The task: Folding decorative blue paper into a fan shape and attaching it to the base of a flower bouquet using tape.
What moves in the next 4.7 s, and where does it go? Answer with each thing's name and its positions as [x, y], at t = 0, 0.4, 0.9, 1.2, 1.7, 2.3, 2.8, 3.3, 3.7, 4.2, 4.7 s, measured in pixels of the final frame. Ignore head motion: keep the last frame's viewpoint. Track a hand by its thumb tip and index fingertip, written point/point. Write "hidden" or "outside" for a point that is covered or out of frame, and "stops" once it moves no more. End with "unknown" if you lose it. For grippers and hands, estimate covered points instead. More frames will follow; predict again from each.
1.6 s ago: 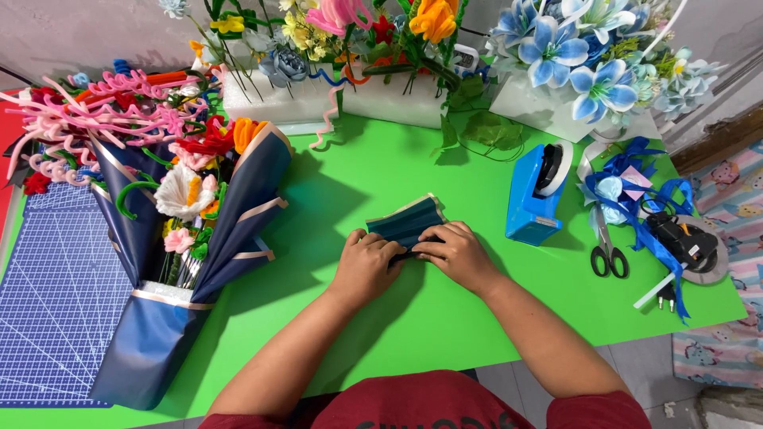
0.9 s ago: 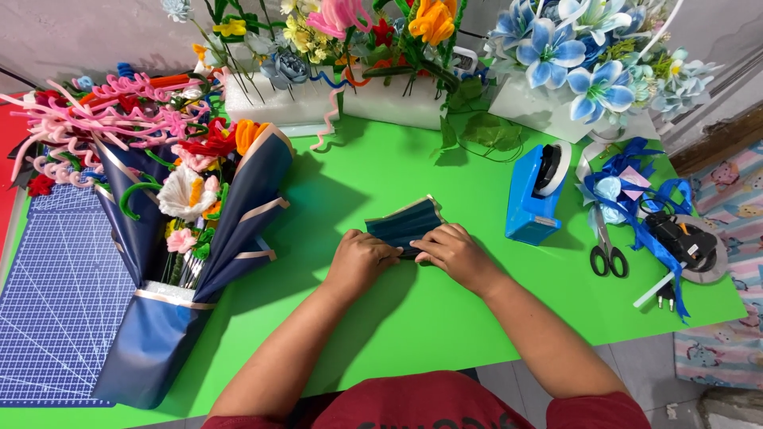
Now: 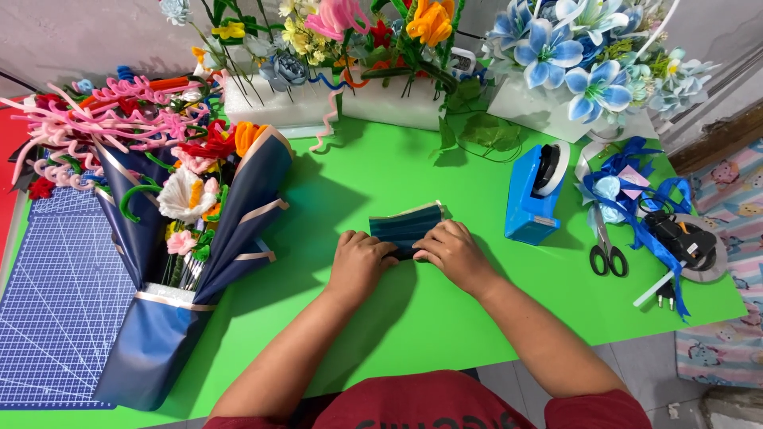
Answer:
pleated dark blue paper with gold edge: [405, 230] [407, 226] [406, 231] [406, 231] [405, 232] [407, 232] [419, 240] [421, 243] [422, 242] [420, 242] [409, 239]
right hand: [415, 255]/[418, 246] [417, 255]/[417, 244] [416, 254]/[416, 244] [415, 255]/[416, 242] [416, 255]/[419, 240] [418, 258]/[424, 231] [451, 219]/[450, 212] [444, 235]/[448, 211] [448, 233]/[449, 213] [442, 249]/[439, 236] [407, 285]/[408, 241]

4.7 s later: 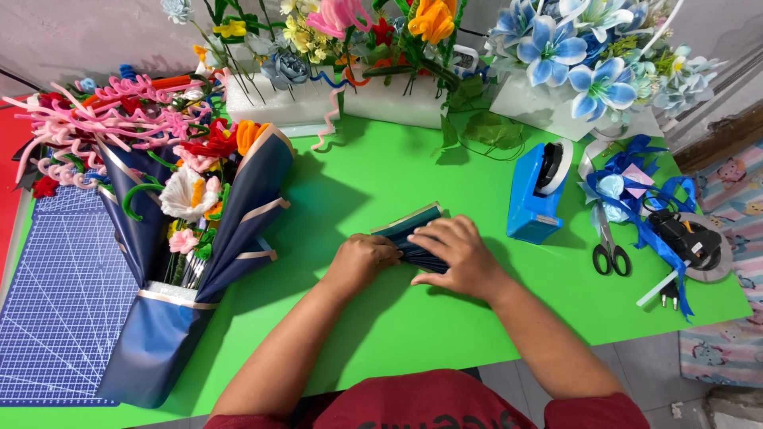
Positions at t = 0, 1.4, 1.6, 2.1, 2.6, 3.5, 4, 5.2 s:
left hand: [399, 258]/[396, 263] [400, 263]/[397, 248] [401, 263]/[397, 253] [401, 261]/[397, 254] [393, 261]/[402, 233] [397, 260]/[395, 256] [395, 255]/[397, 250] [403, 246]/[408, 247]
right hand: [409, 283]/[410, 239] [420, 257]/[423, 249] [420, 257]/[424, 251] [422, 256]/[425, 250] [420, 254]/[421, 248] [420, 253]/[423, 246] [420, 252]/[421, 246] [409, 251]/[412, 214]

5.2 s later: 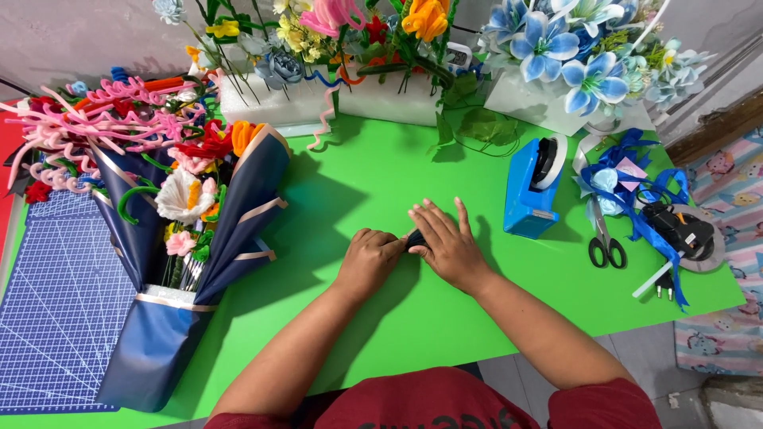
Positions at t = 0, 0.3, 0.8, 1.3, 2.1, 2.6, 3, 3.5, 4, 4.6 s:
pleated dark blue paper with gold edge: [412, 241] [411, 243] [398, 206] [373, 192] [387, 212] [388, 214] [392, 201] [373, 192] [346, 189] [354, 191]
pleated dark blue paper with gold edge: hidden hidden hidden hidden hidden hidden [358, 244] [361, 255] [424, 199] [410, 200]
left hand: [400, 245]/[405, 245] [398, 245]/[402, 244] [388, 225]/[386, 219] [369, 220]/[369, 222] [387, 244]/[390, 236] [385, 245]/[391, 236] [377, 232]/[381, 222] [367, 219]/[367, 208] [354, 217]/[354, 205] [361, 217]/[361, 209]
right hand: [406, 250]/[408, 213] [401, 266]/[407, 215] [459, 227]/[448, 183] [369, 238]/[382, 215] [401, 228]/[430, 171] [411, 223]/[420, 178] [413, 204]/[434, 169] [364, 277]/[347, 271] [417, 213]/[408, 220] [411, 213]/[398, 216]

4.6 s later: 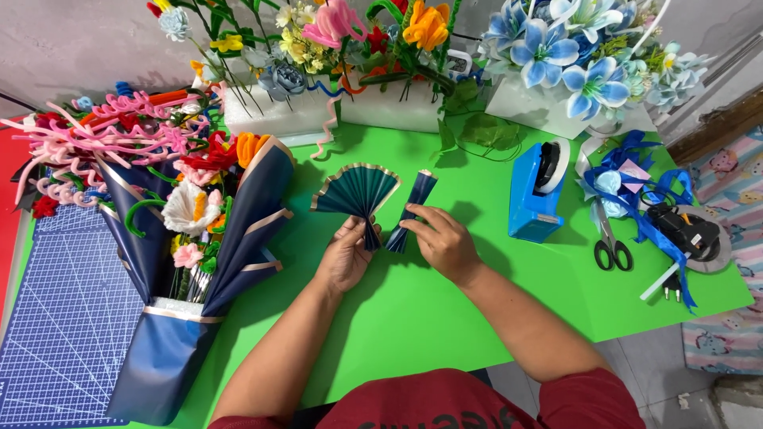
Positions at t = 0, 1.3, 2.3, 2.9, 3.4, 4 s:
pleated dark blue paper with gold edge: [358, 198] [372, 211] [372, 217] [368, 217] [372, 219] [401, 221]
pleated dark blue paper with gold edge: [414, 206] [394, 205] [392, 205] [384, 203] [389, 201] hidden
left hand: [365, 224]/[365, 216] [384, 228]/[385, 232] [390, 228]/[385, 243] [392, 223]/[391, 222] [391, 233]/[391, 252] [393, 234]/[392, 220]
right hand: [415, 220]/[402, 222] [401, 228]/[411, 209] [397, 226]/[400, 217] [397, 228]/[394, 220] [397, 229]/[403, 225] [401, 233]/[418, 195]

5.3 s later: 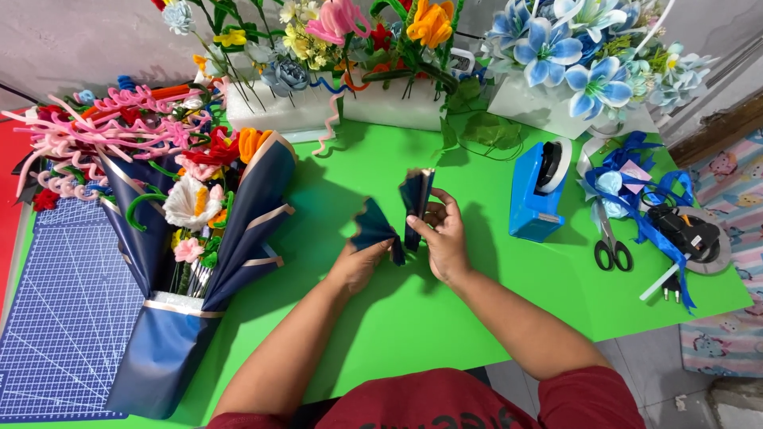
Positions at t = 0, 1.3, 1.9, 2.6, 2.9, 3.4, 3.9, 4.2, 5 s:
pleated dark blue paper with gold edge: [416, 205] [407, 208] [408, 210] [402, 212] [405, 211] [396, 208] [395, 210] [403, 208] [397, 208]
left hand: [400, 234]/[396, 235] [394, 236]/[382, 227] [399, 230]/[394, 243] [403, 242]/[399, 229] [398, 241]/[395, 233] [398, 236]/[391, 227] [393, 229]/[385, 216] [391, 229]/[384, 221] [395, 221]/[388, 246]
right hand: [407, 219]/[430, 190] [403, 224]/[407, 220] [401, 229]/[406, 228] [399, 231]/[402, 233] [404, 230]/[403, 228] [401, 229]/[396, 220] [398, 234]/[394, 225] [395, 235]/[396, 222] [401, 232]/[403, 215]

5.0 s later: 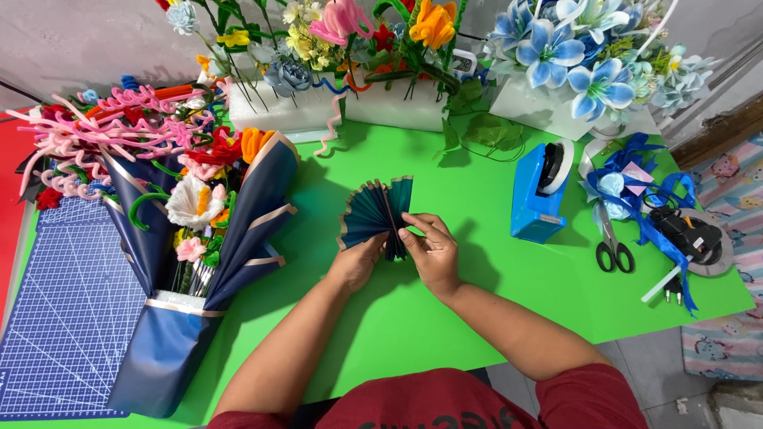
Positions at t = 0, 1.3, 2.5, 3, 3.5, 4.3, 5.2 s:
pleated dark blue paper with gold edge: [370, 216] [374, 217] [402, 222] [391, 221] [394, 227] [400, 239] [404, 219]
left hand: [397, 221]/[391, 246] [393, 228]/[393, 234] [389, 231]/[387, 217] [385, 246]/[385, 238] [393, 253]/[384, 254] [392, 260]/[387, 256] [396, 236]/[387, 232]
right hand: [403, 231]/[406, 215] [392, 236]/[401, 225] [406, 242]/[410, 211] [421, 235]/[432, 173] [409, 233]/[421, 189] [413, 225]/[413, 203] [400, 233]/[406, 226]

